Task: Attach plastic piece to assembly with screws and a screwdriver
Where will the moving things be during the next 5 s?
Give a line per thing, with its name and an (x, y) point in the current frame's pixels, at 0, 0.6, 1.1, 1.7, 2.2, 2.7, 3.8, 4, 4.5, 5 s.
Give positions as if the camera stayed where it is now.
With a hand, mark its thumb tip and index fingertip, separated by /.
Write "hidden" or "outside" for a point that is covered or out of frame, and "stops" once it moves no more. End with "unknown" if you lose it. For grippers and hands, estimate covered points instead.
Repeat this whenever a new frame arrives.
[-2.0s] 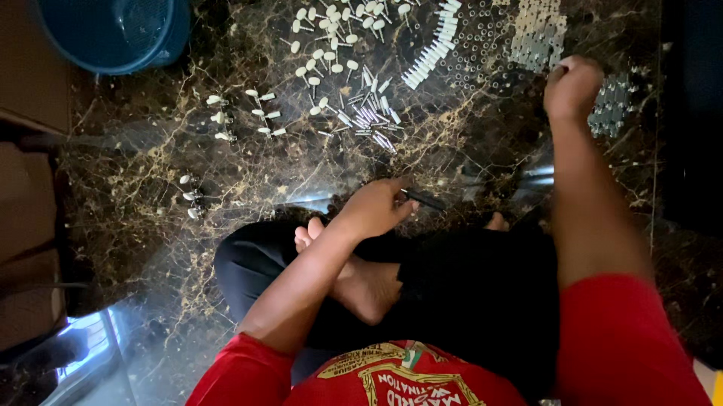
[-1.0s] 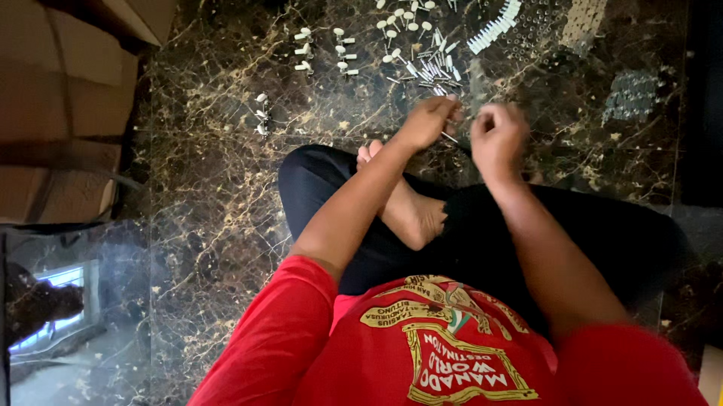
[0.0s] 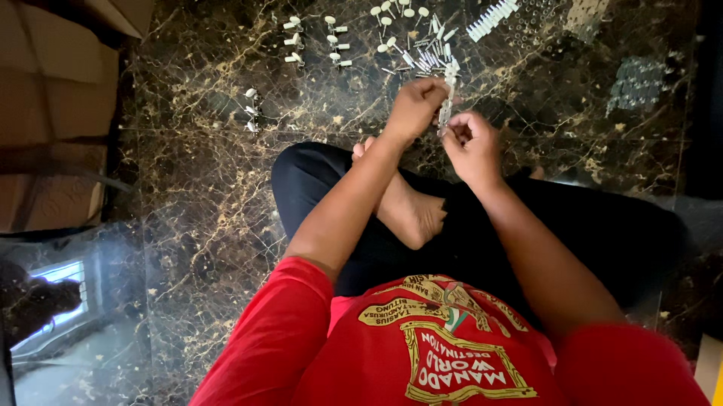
perforated metal tuner plate: (447, 99) (448, 90) (441, 93) (397, 77) (411, 82) (425, 74) (426, 70) (428, 68) (435, 79) (445, 98)
tuning peg with white plastic knob: hidden hidden hidden hidden hidden hidden hidden hidden (492, 64) (475, 84)
left hand: (445, 89)/(449, 86) (448, 83)/(454, 93) (441, 85)/(449, 91) (388, 66)/(401, 67) (404, 73)/(418, 74) (419, 69)/(432, 69) (422, 66)/(432, 63) (423, 64)/(434, 60) (440, 77)/(452, 76) (447, 103)/(458, 106)
right hand: (448, 129)/(452, 125) (448, 121)/(452, 121) (439, 124)/(444, 122) (474, 70)/(470, 68) (497, 27)/(488, 29) outside outside outside (490, 67)/(496, 57) (479, 87)/(470, 78)

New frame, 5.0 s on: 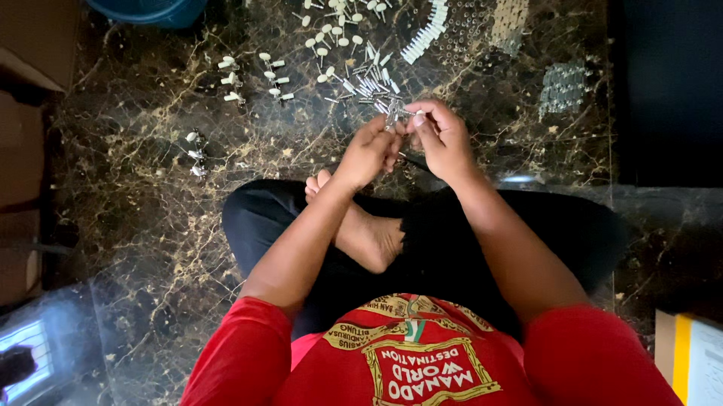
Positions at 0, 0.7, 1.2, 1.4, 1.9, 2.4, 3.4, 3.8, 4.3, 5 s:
perforated metal tuner plate: (390, 127) (388, 126) (388, 123) (388, 121) (378, 122) (378, 122) (342, 100) (343, 88) (349, 89) (368, 101)
tuning peg with white plastic knob: (415, 114) (409, 112) (402, 113) (402, 112) (389, 118) (390, 118) (349, 80) (353, 74) (359, 75) (380, 90)
left hand: (392, 132)/(403, 134) (386, 124)/(401, 130) (388, 123)/(399, 136) (390, 122)/(395, 134) (381, 123)/(385, 139) (381, 122)/(384, 135) (338, 95)/(332, 89) (336, 91)/(357, 88) (344, 96)/(363, 91) (360, 99)/(377, 105)
right hand: (419, 116)/(409, 109) (412, 115)/(404, 103) (407, 112)/(396, 105) (403, 116)/(392, 107) (393, 117)/(380, 110) (395, 116)/(380, 110) (416, 16)/(414, 25) (402, 20)/(401, 27) (398, 10)/(397, 17) (376, 73)/(375, 73)

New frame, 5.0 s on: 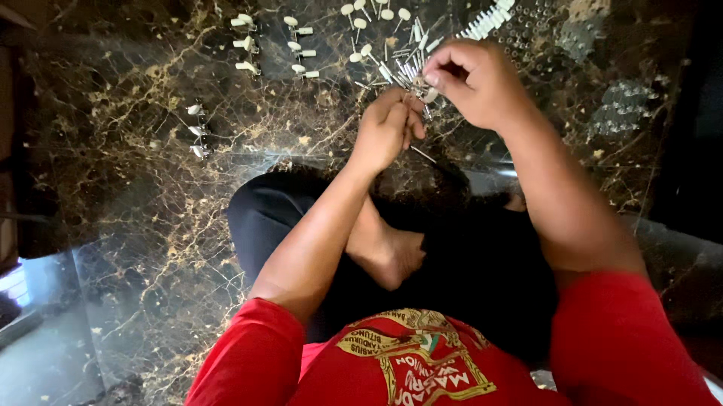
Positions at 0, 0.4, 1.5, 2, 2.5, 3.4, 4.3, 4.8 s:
perforated metal tuner plate: (411, 106) (413, 111) (392, 100) (391, 101) (396, 95) (399, 94) stops
tuning peg with white plastic knob: (428, 96) (430, 106) (408, 95) (408, 96) (413, 88) (415, 88) stops
left hand: (403, 103)/(421, 112) (408, 111)/(424, 121) (384, 106)/(405, 110) (386, 103)/(401, 108) (391, 94)/(407, 104) (393, 95)/(410, 104) (395, 94)/(411, 103) (396, 89)/(413, 101)

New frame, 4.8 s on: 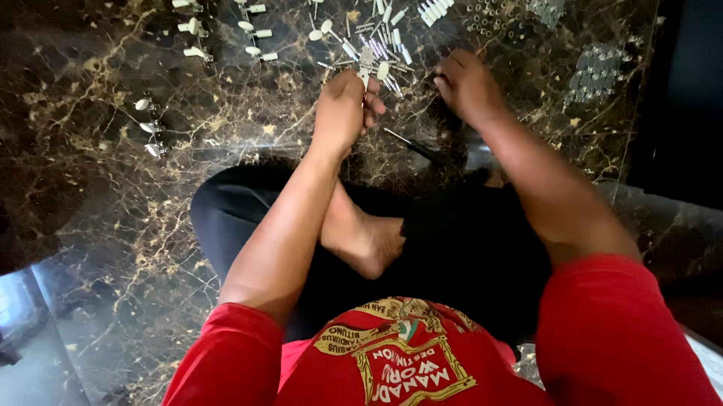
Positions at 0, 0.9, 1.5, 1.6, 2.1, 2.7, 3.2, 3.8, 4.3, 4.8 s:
perforated metal tuner plate: (364, 77) (366, 79) (365, 81) (365, 79) (366, 78) (387, 86) (389, 95) (391, 97) (391, 96) (384, 91)
tuning peg with white plastic knob: (381, 70) (383, 70) (382, 71) (383, 71) (382, 71) (404, 90) (407, 96) hidden hidden (400, 98)
left hand: (357, 77)/(377, 89) (357, 74)/(380, 88) (358, 78)/(378, 88) (359, 78)/(379, 88) (359, 77)/(379, 88) (382, 95)/(396, 103) (384, 95)/(395, 110) (385, 97)/(402, 103) (383, 97)/(400, 105) (390, 96)/(397, 101)
right hand: (440, 76)/(441, 75) (446, 66)/(446, 82) (448, 76)/(445, 58) (443, 78)/(443, 62) (437, 75)/(437, 71) (401, 67)/(400, 64) (403, 72)/(403, 73) (410, 73)/(403, 78) (405, 71)/(398, 74) (396, 67)/(397, 66)

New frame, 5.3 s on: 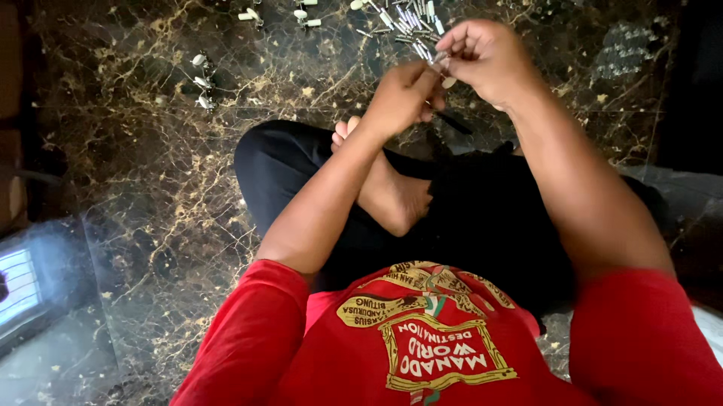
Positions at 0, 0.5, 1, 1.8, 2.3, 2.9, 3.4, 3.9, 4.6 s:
perforated metal tuner plate: (434, 68) (437, 67) (427, 59) (424, 53) (428, 56) (428, 56) (405, 43) (414, 48) (430, 56)
tuning peg with white plastic knob: (447, 80) (451, 80) (439, 71) (435, 63) (438, 68) (438, 68) (416, 52) (426, 56) (440, 66)
left hand: (437, 68)/(443, 86) (442, 65)/(442, 88) (429, 59)/(432, 71) (422, 53)/(428, 61) (426, 57)/(432, 64) (424, 57)/(430, 66) (402, 42)/(409, 54) (411, 44)/(416, 59) (429, 51)/(433, 68)
right hand: (443, 63)/(439, 48) (449, 65)/(437, 50) (458, 50)/(445, 32) (503, 47)/(503, 47) (468, 52)/(468, 47) (472, 53)/(469, 61) (452, 47)/(452, 54) (446, 59)/(448, 69) (446, 60)/(442, 54)

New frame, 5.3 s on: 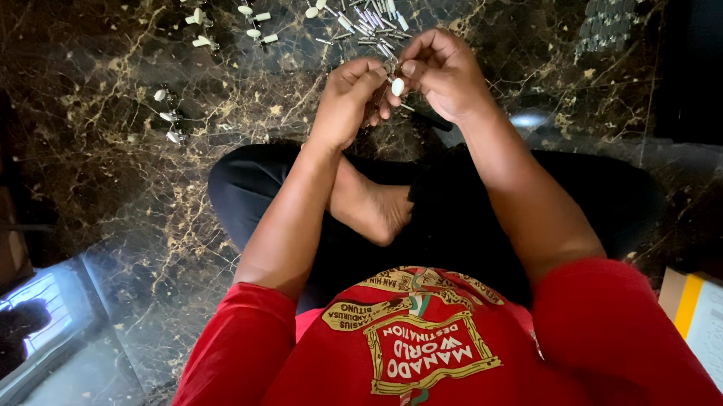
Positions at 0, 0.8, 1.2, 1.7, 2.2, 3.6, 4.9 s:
left hand: (385, 69)/(391, 87) (387, 71)/(392, 87) (391, 77)/(390, 86) (389, 75)/(390, 53) (390, 76)/(391, 56) (388, 77)/(393, 53) (387, 68)/(398, 57)
right hand: (401, 67)/(408, 61) (401, 64)/(396, 57) (399, 60)/(393, 61) (399, 57)/(388, 51) (402, 57)/(392, 45) (394, 65)/(399, 58) (403, 60)/(406, 61)

